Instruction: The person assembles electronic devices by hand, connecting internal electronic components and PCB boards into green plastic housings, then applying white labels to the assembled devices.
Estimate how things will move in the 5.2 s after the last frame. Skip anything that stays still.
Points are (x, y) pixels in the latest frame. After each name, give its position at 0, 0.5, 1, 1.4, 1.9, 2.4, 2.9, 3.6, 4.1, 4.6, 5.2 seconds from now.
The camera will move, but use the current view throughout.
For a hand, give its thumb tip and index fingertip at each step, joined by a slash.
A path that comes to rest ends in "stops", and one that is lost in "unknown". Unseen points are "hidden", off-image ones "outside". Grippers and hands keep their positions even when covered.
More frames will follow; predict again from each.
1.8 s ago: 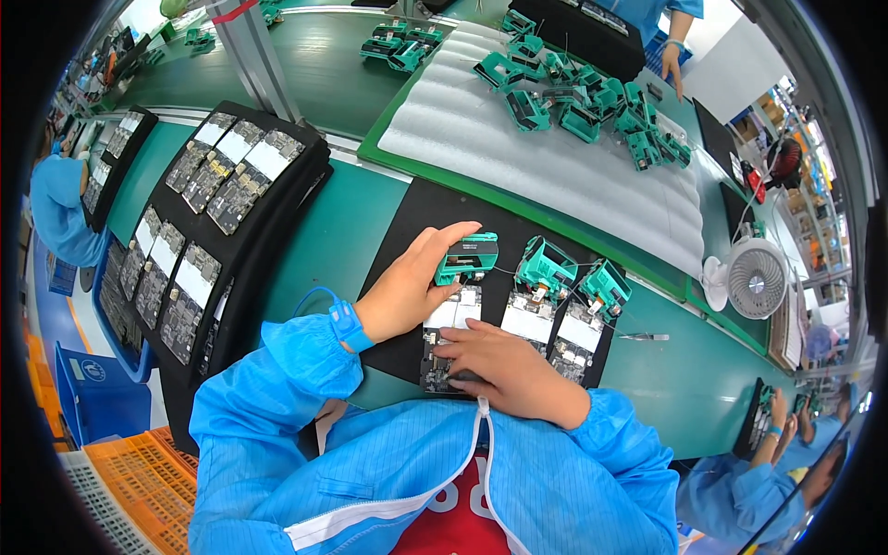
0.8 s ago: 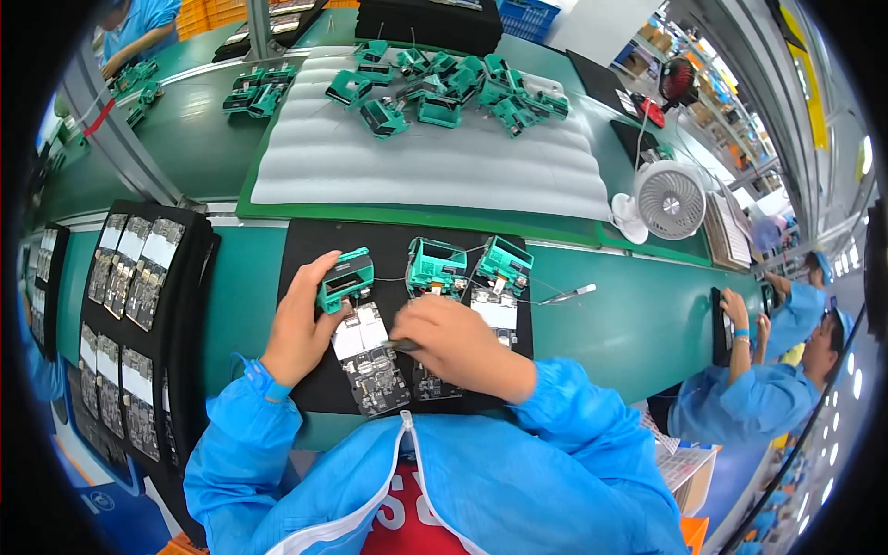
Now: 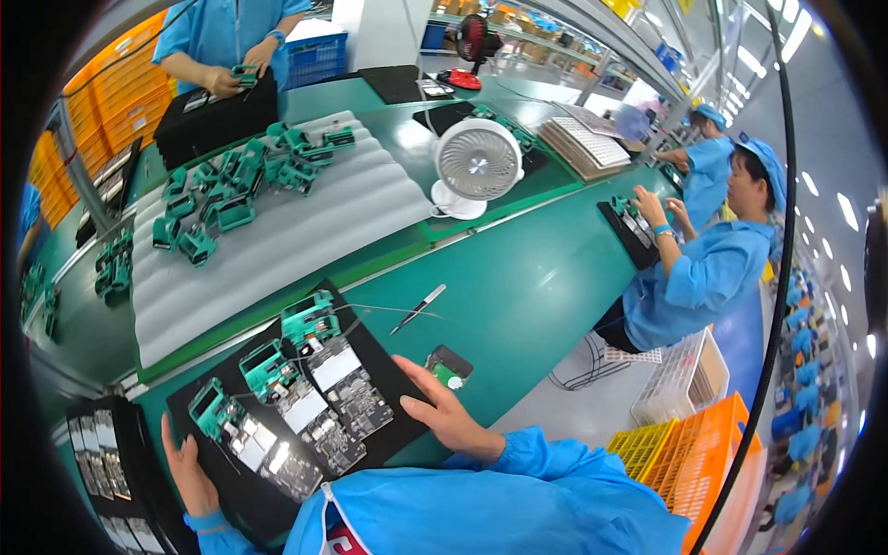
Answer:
black foam mat: (294, 413) (386, 374) (539, 265) (563, 267) hidden hidden hidden hidden hidden hidden hidden
green plastic housing: (214, 408) (282, 338) (508, 233) hidden hidden hidden hidden hidden hidden hidden hidden
circuit board with white label: (272, 456) (353, 403) (546, 268) hidden hidden hidden hidden hidden hidden hidden hidden
circuit board with green housing: (301, 405) (404, 340) (567, 243) hidden hidden hidden hidden hidden hidden hidden hidden
circuit board with green housing: (336, 364) (452, 300) (583, 238) hidden hidden hidden hidden hidden hidden hidden hidden
black foam mat: hidden hidden hidden outside outside outside outside hidden (179, 432) (288, 404) (290, 404)
left hand: (181, 435)/(159, 409) (249, 391)/(232, 351) (344, 421)/(346, 389) (298, 478)/(288, 450) outside outside outside unknown
right hand: (400, 404)/(394, 361) (461, 391)/(444, 374) (614, 281)/(602, 277) (490, 263)/(482, 244) (218, 433)/(203, 432) (213, 439)/(205, 444) (214, 439)/(207, 444) (212, 443)/(205, 445) (213, 338)/(205, 260) (328, 307)/(321, 275) (277, 358)/(262, 324)

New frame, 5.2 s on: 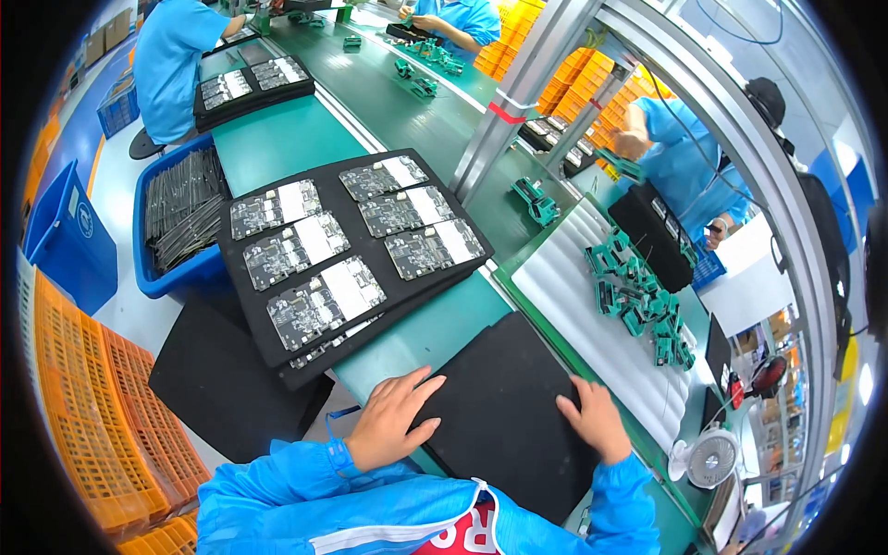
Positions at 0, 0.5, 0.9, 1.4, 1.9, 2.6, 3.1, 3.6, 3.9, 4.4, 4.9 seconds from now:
metal tweezers: (622, 483) (622, 483) (622, 483) (622, 483) (626, 479) (631, 472) (583, 454) (580, 453) (574, 444) (563, 428) (550, 415)
circuit board with white label: (326, 301) (326, 301) (334, 299) (351, 311) (530, 394) (527, 411) stops
circuit board with white label: (405, 211) (405, 211) (397, 215) (510, 250) (550, 437) stops
circuit board with white label: (434, 248) (434, 248) (411, 256) (504, 318) (572, 462) (572, 460) (570, 461) (572, 461) (573, 461) (584, 456) (584, 456)
left hand: (436, 423)/(440, 377) (444, 430)/(456, 391) (324, 344)/(323, 302) (332, 341)/(335, 280) (499, 420)/(524, 388) (532, 493)/(566, 469) (532, 498)/(563, 476) (533, 500)/(564, 476) (534, 498)/(564, 475) (517, 476)/(547, 443) (518, 476)/(543, 445)
right hand: (559, 401)/(575, 377) (500, 282)/(510, 257) (424, 204)/(447, 206) (524, 245)/(539, 241) (568, 426)/(582, 412) (615, 478)/(625, 479) (579, 461)/(587, 460) (576, 458)/(584, 450) (575, 461)/(584, 450) (563, 434)/(571, 431) (552, 433)/(560, 424)

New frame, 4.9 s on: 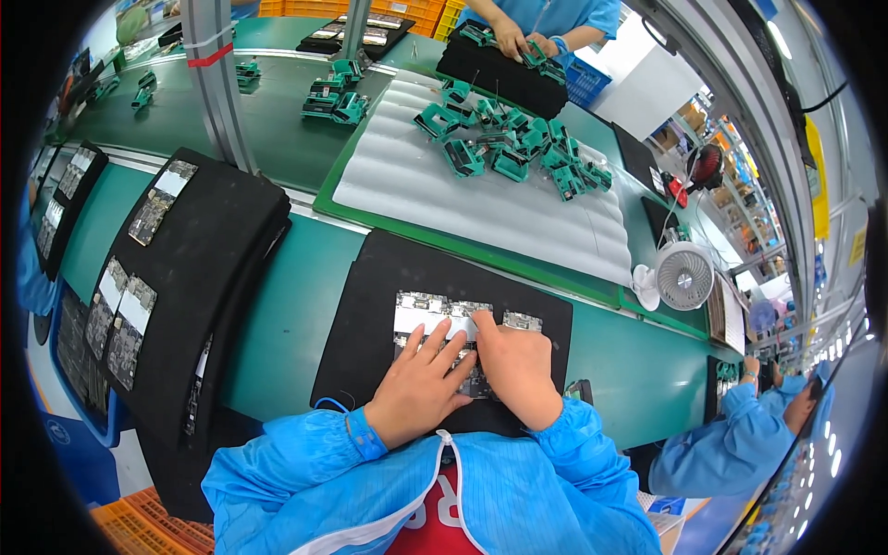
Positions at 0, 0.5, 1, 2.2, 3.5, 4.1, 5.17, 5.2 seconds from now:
metal tweezers: (459, 323) (431, 318) hidden hidden hidden hidden (599, 341) (599, 341)
green plastic housing: hidden hidden hidden hidden hidden (423, 157) (471, 250) (477, 250)
green plastic housing: hidden hidden hidden hidden hidden (378, 182) (403, 213) (403, 213)
green plastic housing: hidden hidden hidden hidden hidden (408, 137) (427, 208) (427, 208)
left hand: (467, 401)/(472, 357) (440, 393)/(437, 349) (433, 395)/(428, 353) (356, 112)/(343, 101) (317, 109)/(319, 104) (379, 165)/(401, 164) (456, 268)/(470, 228) (462, 268)/(474, 227)
right hand: (477, 336)/(479, 324) (439, 321)/(444, 311) (424, 325)/(424, 306) (574, 324)/(579, 309) (575, 328)/(581, 317) (573, 323)/(579, 313) (568, 403)/(582, 383) (568, 402)/(579, 383)

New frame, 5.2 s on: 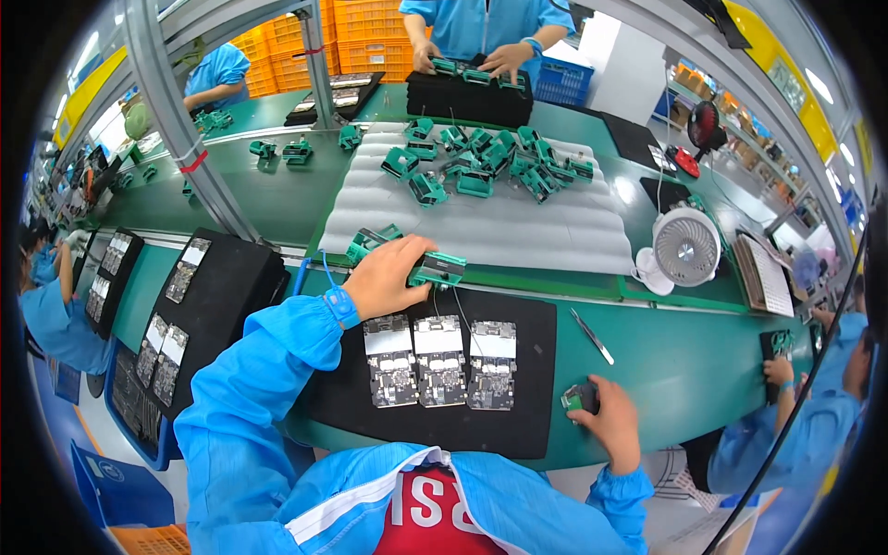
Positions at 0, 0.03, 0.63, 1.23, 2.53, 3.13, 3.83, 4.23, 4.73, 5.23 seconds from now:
small black and green tool: (580, 398) (582, 399) (548, 319) (502, 380) (491, 325) (495, 321) (459, 337) (455, 375) stops
green plastic housing: (437, 271) (442, 269) (502, 282) (499, 294) (511, 297) (494, 283) stops
green plastic housing: (365, 248) (365, 248) (365, 248) (365, 248) (365, 248) (372, 257) (436, 270) (436, 287) stops
left hand: (427, 289)/(430, 250) (431, 288)/(432, 248) (501, 311)/(502, 259) (494, 325)/(501, 271) (487, 326)/(515, 276) (368, 273)/(371, 222) (443, 296)/(433, 248) (442, 317)/(437, 262) (441, 318)/(438, 263) (442, 320)/(444, 267)
right hand: (578, 407)/(592, 384) (576, 406)/(588, 385) (533, 329)/(533, 316) (494, 394)/(493, 375) (509, 338)/(508, 330) (507, 330)/(505, 318) (467, 347)/(467, 331) (461, 391)/(458, 375) stops

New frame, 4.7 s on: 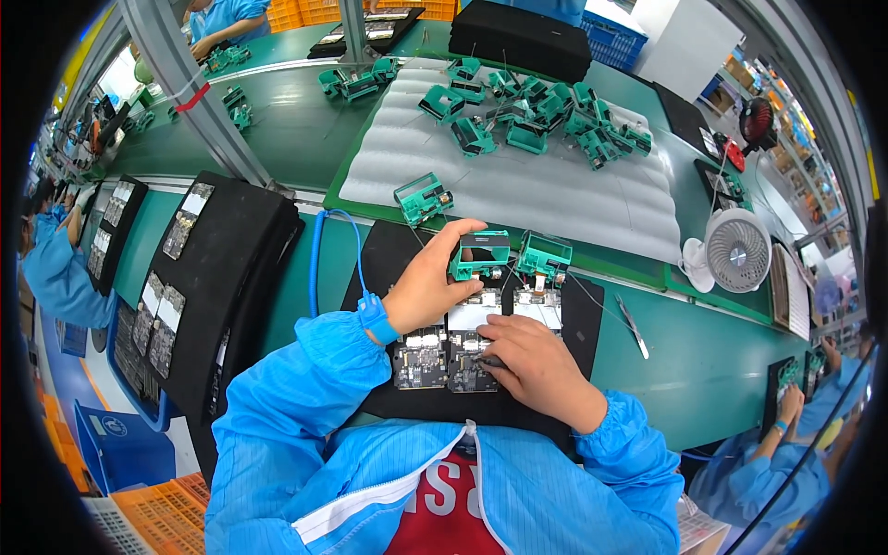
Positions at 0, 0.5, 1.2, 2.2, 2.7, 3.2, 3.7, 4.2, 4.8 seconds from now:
small black and green tool: (493, 361) (492, 360) (473, 301) (467, 354) (462, 392) (442, 403) (442, 400) (440, 399) (448, 352)
circuit board with white label: (420, 345) (420, 345) (420, 345) (420, 345) (420, 345) (417, 343) (415, 344) (412, 344) (403, 347)
green plastic housing: (423, 198) (423, 198) (423, 198) (431, 196) (403, 213) (417, 258) (416, 259) (425, 263) (426, 263)
left hand: (478, 288)/(483, 225) (479, 290)/(490, 231) (465, 290)/(490, 238) (435, 214)/(411, 176) (407, 239)/(397, 187) (416, 286)/(408, 231) (415, 290)/(409, 234) (418, 294)/(419, 239) (406, 296)/(420, 241)
right hand: (492, 371)/(491, 354) (492, 369)/(492, 352) (489, 308)/(489, 299) outside (459, 414)/(467, 403) (446, 412)/(441, 396) (444, 411)/(434, 390) (445, 404)/(441, 394) (430, 311)/(430, 302)

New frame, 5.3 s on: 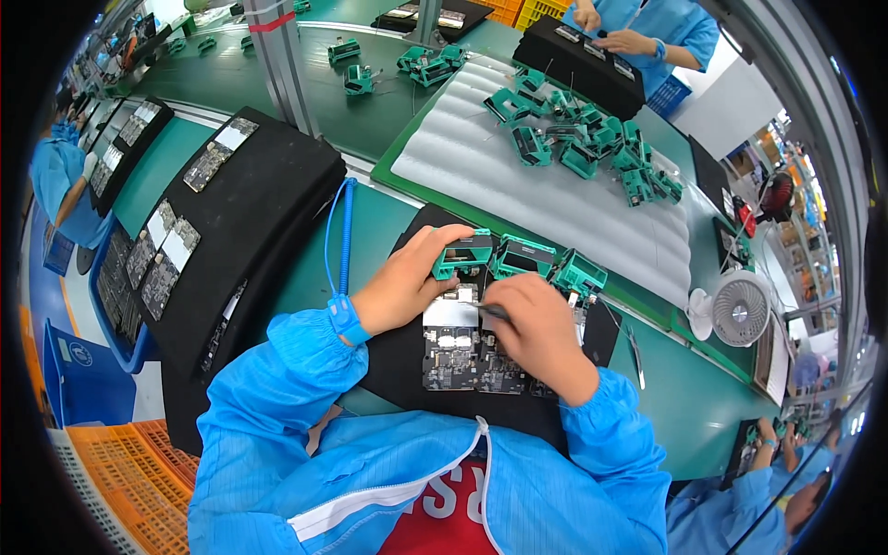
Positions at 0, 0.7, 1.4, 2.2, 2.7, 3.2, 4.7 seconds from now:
small black and green tool: (495, 312) (595, 301) (625, 353) (621, 409) (621, 409) (621, 409) hidden
black foam mat: (493, 330) (493, 330) (493, 330) (513, 347) (573, 363) (679, 427) hidden
circuit board with white label: (451, 339) (451, 339) (451, 339) (463, 356) (526, 389) (673, 430) hidden
circuit board with white label: (504, 350) (504, 350) (504, 350) (521, 373) (588, 397) (696, 437) hidden
circuit board with white label: (562, 347) (562, 347) (562, 347) (555, 397) (619, 409) (710, 446) hidden
green plastic housing: (579, 275) (571, 280) (556, 316) (563, 315) (623, 320) (714, 403) hidden
green plastic housing: (523, 259) (525, 263) (517, 289) (522, 290) (584, 298) (705, 391) hidden
green plastic housing: (463, 255) (472, 252) (471, 259) (469, 269) (529, 279) (679, 374) hidden
black foam mat with circuit boards: (222, 222) (222, 222) (222, 222) (222, 222) (222, 222) (222, 222) (198, 235)
left hand: (451, 283)/(468, 231) (510, 284)/(531, 229) (482, 304)/(500, 247) (378, 314)/(389, 279) (449, 327)/(467, 256) (541, 411)/(575, 381) (180, 361)/(161, 336)
right hand: (496, 319)/(497, 303) (582, 303)/(587, 295) (610, 351)/(618, 338) (572, 447)/(604, 404) (553, 442)/(553, 415) (696, 474)/(698, 452) (329, 148)/(326, 132)

